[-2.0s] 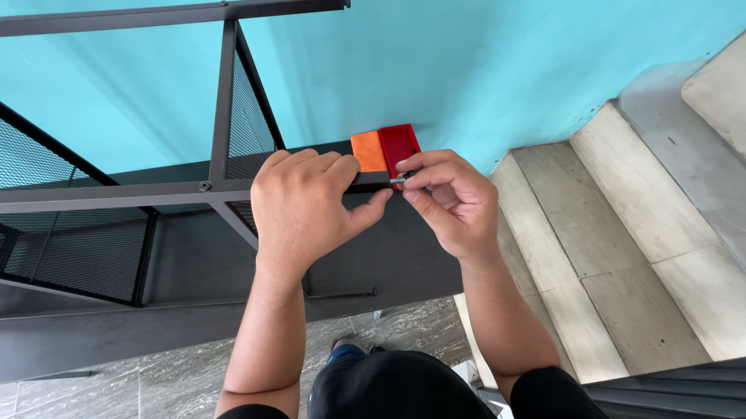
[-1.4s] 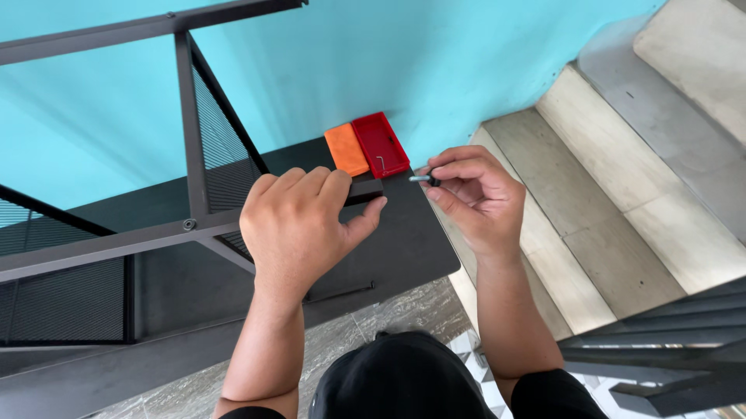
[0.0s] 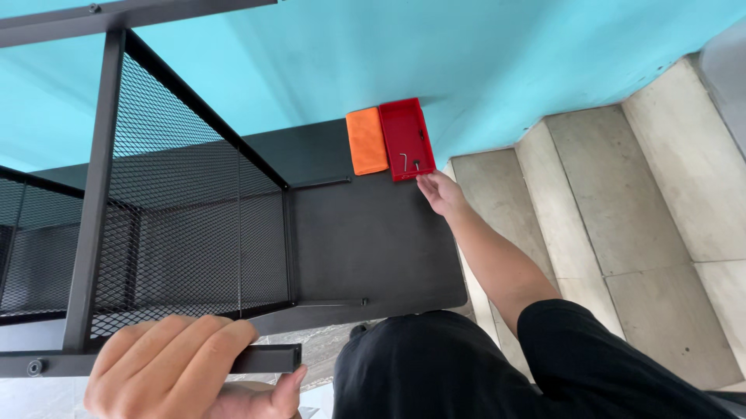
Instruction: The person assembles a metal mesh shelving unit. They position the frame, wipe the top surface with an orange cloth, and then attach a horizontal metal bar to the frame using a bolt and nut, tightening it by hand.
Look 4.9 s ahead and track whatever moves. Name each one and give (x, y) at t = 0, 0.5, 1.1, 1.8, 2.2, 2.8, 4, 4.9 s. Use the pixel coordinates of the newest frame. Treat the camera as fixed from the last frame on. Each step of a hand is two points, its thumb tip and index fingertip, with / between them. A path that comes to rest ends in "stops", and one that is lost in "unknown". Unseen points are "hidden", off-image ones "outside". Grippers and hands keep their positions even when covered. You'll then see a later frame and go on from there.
black metal mesh shelving unit: (152, 209) (127, 216) (92, 263) (100, 240) (95, 233) (94, 227) (88, 226) (89, 223)
left hand: (295, 354)/(234, 340) (287, 342)/(242, 319) (176, 71)/(130, 16) (168, 17)/outside (168, 13)/outside (164, 9)/outside (156, 11)/outside (159, 9)/outside
right hand: (426, 171)/(422, 163) (430, 184)/(430, 182) (370, 70)/(367, 85) outside/(300, 10) outside/(289, 5) outside outside (267, 1)/outside

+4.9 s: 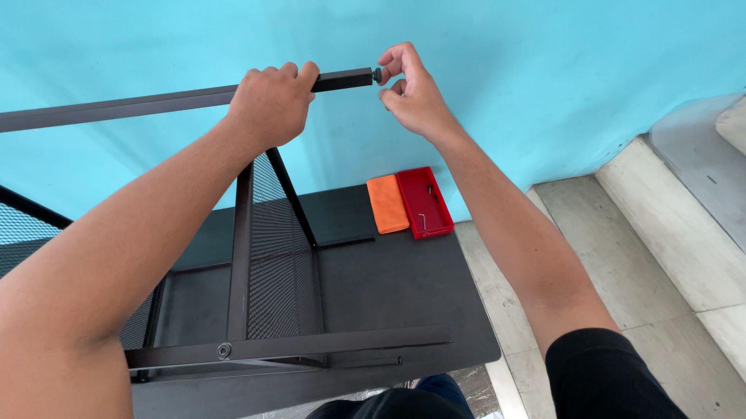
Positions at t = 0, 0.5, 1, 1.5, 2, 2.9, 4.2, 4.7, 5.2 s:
left hand: (307, 95)/(298, 84) (307, 96)/(299, 85) (307, 96)/(299, 85) (308, 97)/(301, 83) (308, 98)/(302, 86) (311, 95)/(307, 83) (316, 96)/(314, 78) (304, 97)/(301, 82) (305, 96)/(300, 85)
right hand: (383, 89)/(382, 66) (381, 68)/(376, 87) (388, 90)/(377, 63) (382, 68)/(379, 87) (387, 86)/(379, 66) (385, 65)/(381, 94) (385, 68)/(384, 80) (381, 63)/(376, 82) (381, 81)/(378, 71)

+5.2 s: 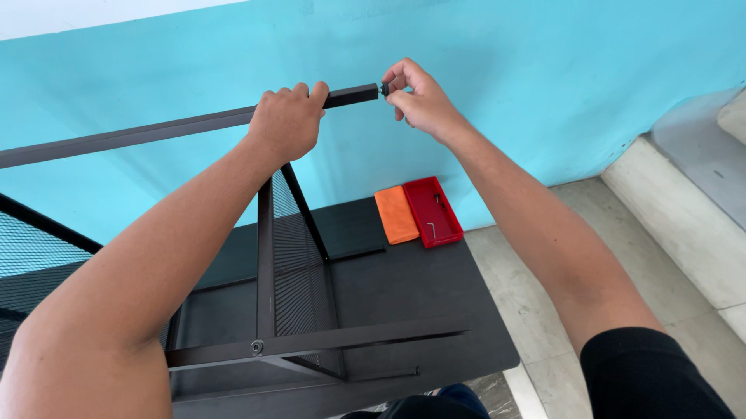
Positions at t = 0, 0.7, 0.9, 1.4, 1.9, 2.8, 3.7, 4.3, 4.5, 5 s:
right hand: (391, 94)/(386, 84) (392, 83)/(387, 96) (393, 91)/(387, 90) (391, 72)/(388, 95) (391, 93)/(387, 84) (389, 93)/(385, 84) (393, 89)/(388, 88) (395, 72)/(390, 89) (391, 76)/(389, 94) (394, 92)/(388, 78)

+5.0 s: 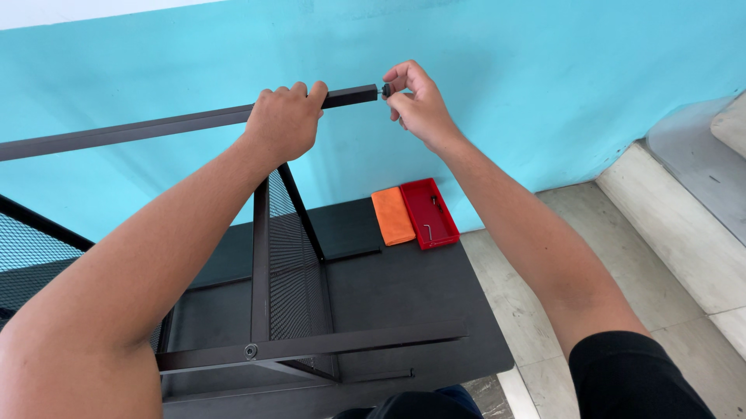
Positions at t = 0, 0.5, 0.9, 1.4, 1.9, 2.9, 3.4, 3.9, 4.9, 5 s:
right hand: (393, 97)/(387, 83) (389, 87)/(387, 95) (394, 103)/(388, 85) (389, 78)/(387, 101) (389, 97)/(386, 83) (391, 86)/(385, 81) (387, 97)/(383, 88) (398, 104)/(391, 76) (390, 96)/(384, 83) (392, 93)/(388, 74)

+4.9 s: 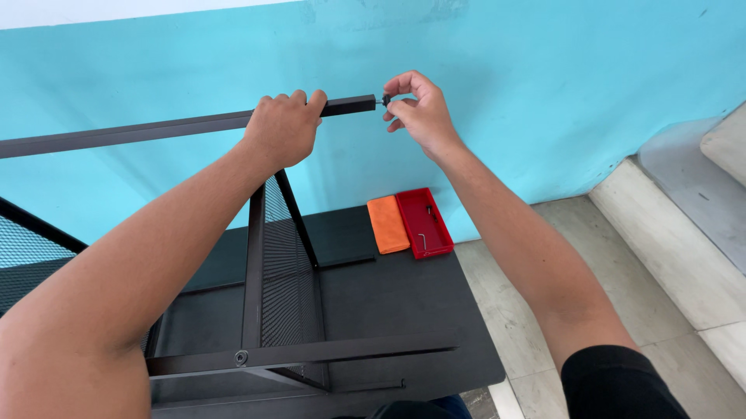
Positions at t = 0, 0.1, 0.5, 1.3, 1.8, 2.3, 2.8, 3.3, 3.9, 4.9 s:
black metal mesh shelving unit: (246, 264) (247, 262) (252, 271) (231, 274) (239, 281) (238, 281) (228, 283) (229, 280) (230, 279) (256, 261)
black threaded leveling foot: (385, 101) (386, 100) (384, 102) (375, 106) (377, 105) (376, 108) (374, 105) (373, 107) (375, 105) (430, 240)
left hand: (315, 121)/(309, 110) (316, 119)/(311, 109) (313, 122)/(312, 107) (305, 123)/(303, 109) (304, 130)/(299, 120) (304, 133)/(298, 122) (302, 129)/(296, 115) (302, 126)/(295, 118) (302, 128)/(295, 119) (294, 130)/(299, 107)
right hand: (393, 103)/(388, 90) (395, 101)/(391, 81) (387, 92)/(380, 100) (381, 88)/(373, 102) (380, 113)/(375, 101) (376, 102)/(371, 102) (374, 109)/(364, 102) (376, 106)/(369, 100) (378, 112)/(372, 100) (435, 242)/(431, 244)

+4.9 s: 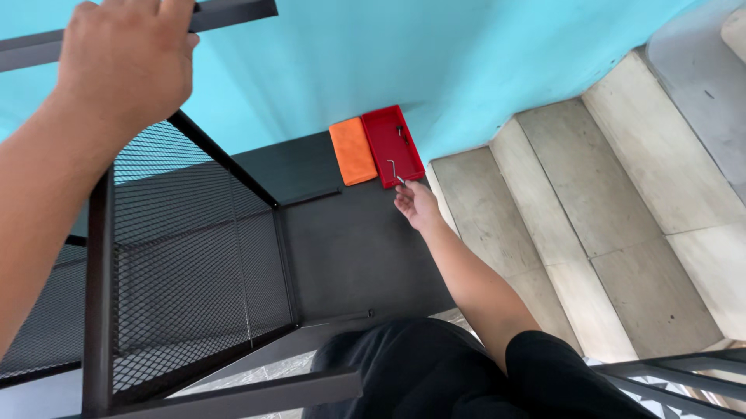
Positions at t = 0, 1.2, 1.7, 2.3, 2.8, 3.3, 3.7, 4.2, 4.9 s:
black metal mesh shelving unit: (152, 239) (157, 247) (130, 304) (160, 253) (159, 227) (161, 251) (151, 272) (144, 289) (139, 270)
black threaded leveling foot: (402, 182) (404, 154) (404, 154) (404, 154) hidden hidden hidden hidden hidden
black threaded leveling foot: (371, 313) (371, 313) (371, 313) (371, 313) (371, 313) (381, 323) (379, 332) (378, 342) (374, 336)
left hand: (181, 44)/(175, 5) (179, 38)/(161, 60) (201, 262)/(167, 295) (360, 346)/(359, 320) (358, 321)/(351, 302) (361, 329)/(359, 319) (351, 321)/(347, 294) (336, 342)/(328, 288) (334, 350)/(326, 286)
right hand: (409, 182)/(405, 184) (420, 267)/(417, 277) (385, 333)/(382, 304) (381, 334)/(382, 310) (388, 333)/(388, 322) (386, 316)/(380, 329) (378, 315)/(380, 333) (376, 326)/(378, 344) (377, 321)/(376, 339)

